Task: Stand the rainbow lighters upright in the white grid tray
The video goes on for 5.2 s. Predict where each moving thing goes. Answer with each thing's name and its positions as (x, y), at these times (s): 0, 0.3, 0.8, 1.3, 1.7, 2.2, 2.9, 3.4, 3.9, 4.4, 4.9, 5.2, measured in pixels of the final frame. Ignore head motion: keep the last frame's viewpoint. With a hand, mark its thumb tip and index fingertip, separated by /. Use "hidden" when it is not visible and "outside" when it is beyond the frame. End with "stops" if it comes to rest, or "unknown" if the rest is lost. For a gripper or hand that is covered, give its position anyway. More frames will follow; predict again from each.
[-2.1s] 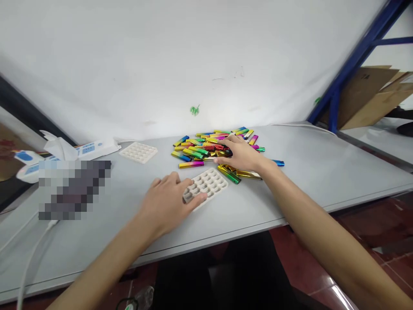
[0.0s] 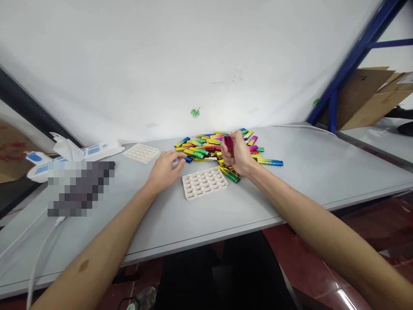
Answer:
magenta and gold lighter: (229, 145) (230, 144) (226, 145) (181, 159) (172, 171) (178, 173) stops
blue and gold lighter: (187, 159) (187, 159) (187, 159) (181, 159) (180, 163) (180, 163) (197, 152) (214, 152) (214, 155) (207, 154) (197, 164) (197, 163)
left hand: (184, 160)/(187, 158) (183, 160)/(186, 159) (186, 165)/(189, 164) (171, 163)/(182, 157) (178, 167)/(185, 163) (178, 167)/(184, 162) (183, 153)/(189, 149) (193, 179)/(184, 176) (188, 177)/(179, 175) (193, 177)/(183, 176) (195, 180)/(183, 178) (196, 180)/(183, 178)
right hand: (228, 131)/(229, 147) (228, 129)/(229, 147) (225, 131)/(224, 149) (185, 164)/(191, 155) (179, 177)/(186, 165) (183, 178)/(187, 172) (203, 142)/(207, 144) (211, 136)/(213, 158) (210, 142)/(215, 163) (204, 150)/(200, 155) (191, 172)/(194, 169) (194, 171)/(193, 155)

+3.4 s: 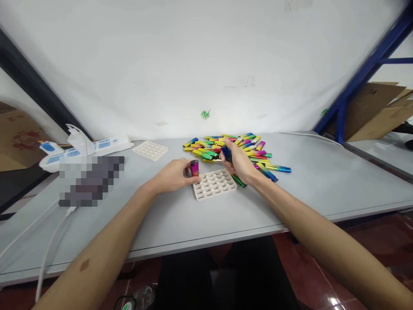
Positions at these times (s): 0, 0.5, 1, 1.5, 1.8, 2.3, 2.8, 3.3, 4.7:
blue and gold lighter: (226, 154) (226, 157) (219, 155) (209, 164) (208, 164) (206, 165) (204, 167) (200, 168) (200, 168)
silver and gold lighter: (261, 179) (261, 179) (261, 179) (261, 179) (261, 179) (261, 179) (261, 179) (261, 179) (233, 157)
right hand: (224, 138)/(224, 160) (222, 144)/(226, 164) (215, 151)/(211, 155) (202, 172)/(204, 169) (204, 172)/(204, 156) (210, 168)/(197, 152) (208, 168)/(194, 157) (238, 154)/(236, 155) (228, 150)/(230, 153)

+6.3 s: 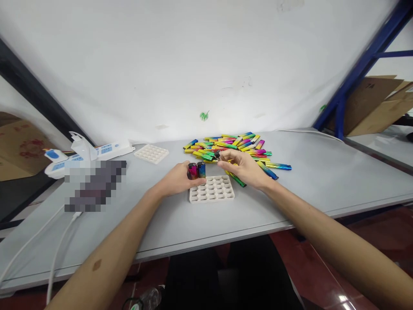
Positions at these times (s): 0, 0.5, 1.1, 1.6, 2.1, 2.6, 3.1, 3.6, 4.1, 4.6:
white grid tray: (212, 189) (217, 192) (219, 193) (213, 190) (207, 188) stops
silver and gold lighter: (221, 161) (217, 170) (218, 171) (209, 171) stops
green and gold lighter: (237, 179) (237, 179) (237, 179) (237, 179) (233, 176) (228, 162) (231, 152) (237, 155) stops
left hand: (207, 181)/(193, 177) (213, 185)/(203, 179) (216, 186)/(204, 178) (213, 181)/(199, 175) (208, 180)/(197, 176) stops
right hand: (219, 163)/(225, 166) (209, 176)/(220, 170) (211, 182)/(222, 175) (235, 157)/(243, 166) (228, 174)/(236, 175) (232, 165)/(229, 167) (235, 155)/(232, 152) (234, 146)/(237, 154) (234, 144)/(238, 166) (235, 145)/(242, 166)

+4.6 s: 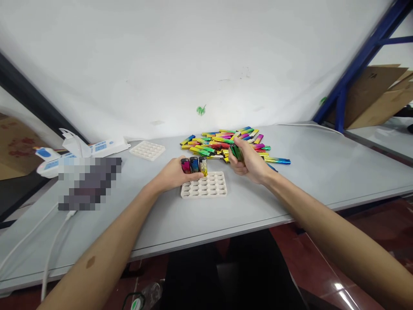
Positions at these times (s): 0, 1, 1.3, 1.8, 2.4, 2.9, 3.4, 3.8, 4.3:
green and gold lighter: (236, 152) (221, 160) (215, 166) (212, 165) stops
right hand: (232, 139)/(240, 161) (215, 163)/(221, 158) (209, 175)/(220, 167) (237, 151)/(238, 151) (240, 152)/(237, 149) (233, 146)/(230, 140) (233, 139)/(231, 149) (236, 136)/(239, 142) (233, 144)/(240, 161)

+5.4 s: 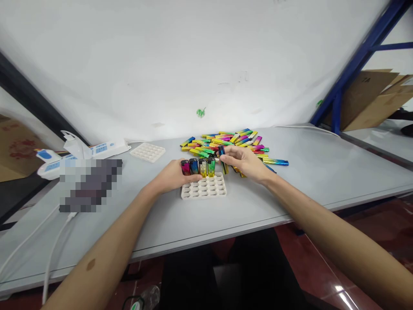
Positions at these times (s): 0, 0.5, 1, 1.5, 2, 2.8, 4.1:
silver and gold lighter: hidden hidden hidden hidden (229, 161) (238, 146) (245, 146)
right hand: (221, 157)/(225, 162) (216, 170)/(224, 164) (235, 144)/(235, 156) (231, 165)/(229, 160) (227, 163)/(224, 162) (245, 135)/(243, 132) (240, 135)/(244, 150)

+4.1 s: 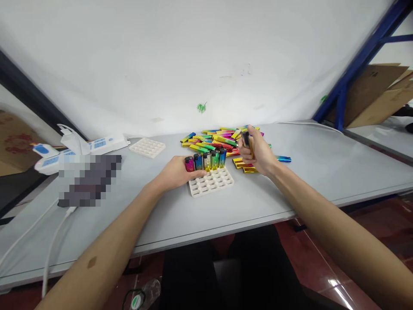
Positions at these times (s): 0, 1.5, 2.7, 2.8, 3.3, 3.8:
silver and gold lighter: (247, 141) (213, 150) (192, 164) stops
left hand: (209, 174)/(191, 173) (194, 175)/(195, 171) stops
right hand: (243, 130)/(246, 145) (213, 155)/(215, 152) (242, 150)/(246, 155) (244, 156)/(247, 160) (241, 154)/(241, 153) (242, 136)/(239, 144)

